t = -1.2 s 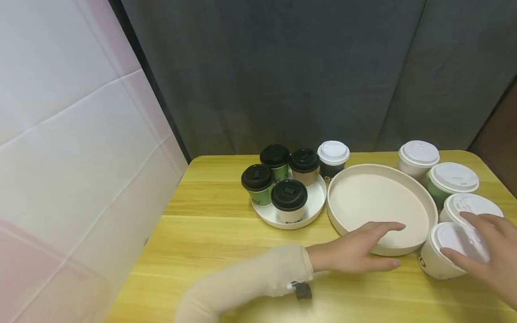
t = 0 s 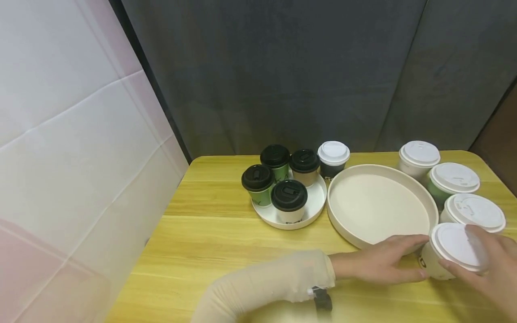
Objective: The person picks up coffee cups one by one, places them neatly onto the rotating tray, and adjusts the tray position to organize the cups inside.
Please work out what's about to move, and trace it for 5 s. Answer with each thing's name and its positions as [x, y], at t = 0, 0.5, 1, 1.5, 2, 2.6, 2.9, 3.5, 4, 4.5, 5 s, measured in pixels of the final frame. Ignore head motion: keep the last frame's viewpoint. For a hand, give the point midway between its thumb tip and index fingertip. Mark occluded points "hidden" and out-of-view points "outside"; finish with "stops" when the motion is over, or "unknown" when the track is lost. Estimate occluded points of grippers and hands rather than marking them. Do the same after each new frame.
white paper cup with white lid: [453, 250] [454, 251] [462, 249] [461, 245] [444, 231] [414, 209] [393, 201] [362, 192] [354, 192] [350, 194] [348, 194]
right hand: [438, 238] [440, 239] [451, 235] [448, 228] [432, 220] [403, 205] [378, 195] [348, 187] [340, 187] [336, 189] [334, 189]

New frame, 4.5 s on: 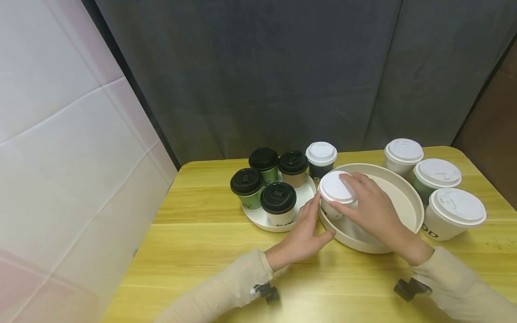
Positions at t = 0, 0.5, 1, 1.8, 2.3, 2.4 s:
right hand: [325, 189] [322, 189] [321, 188] [325, 173] [318, 154] [316, 152]

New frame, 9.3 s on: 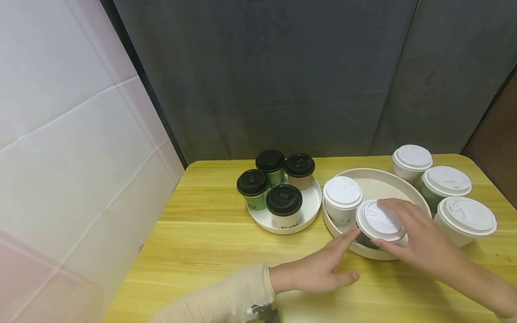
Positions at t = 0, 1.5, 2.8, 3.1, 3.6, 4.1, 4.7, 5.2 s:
right hand: [362, 222] [358, 220] [395, 232] [398, 249] [397, 252] [394, 252] [389, 252] [387, 250]

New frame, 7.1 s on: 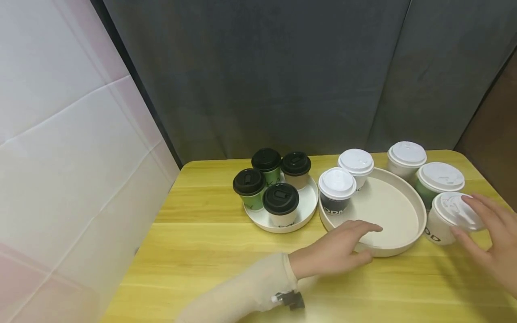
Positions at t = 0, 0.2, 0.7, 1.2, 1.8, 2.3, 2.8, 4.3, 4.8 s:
white paper cup with white lid: [454, 218] [454, 218] [454, 218] [455, 218] [455, 218] [463, 218] [468, 216] [427, 198] [406, 195]
left hand: [365, 238] [380, 235] [406, 223] [419, 219] [423, 221] [423, 220] [432, 217] [395, 204] [378, 201]
right hand: [445, 212] [451, 206] [450, 206] [448, 205] [447, 205] [455, 204] [460, 200] [425, 186] [403, 185]

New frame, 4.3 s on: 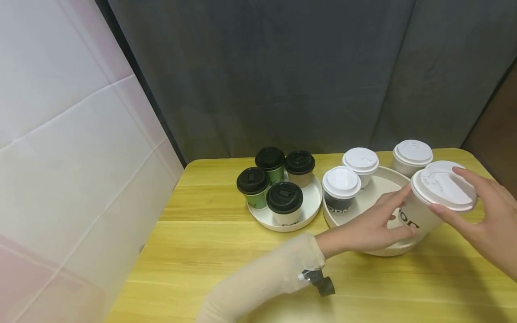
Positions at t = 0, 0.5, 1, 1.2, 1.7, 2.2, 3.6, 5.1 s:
white paper cup with white lid: [434, 197] [412, 194] [396, 193] [391, 196] [379, 207] [373, 214] [367, 217] [367, 218]
left hand: [401, 204] [383, 201] [367, 203] [362, 207] [353, 219] [347, 229] [340, 232] [375, 280]
right hand: [431, 185] [409, 184] [388, 185] [382, 188] [370, 200] [362, 210] [355, 211] [394, 238]

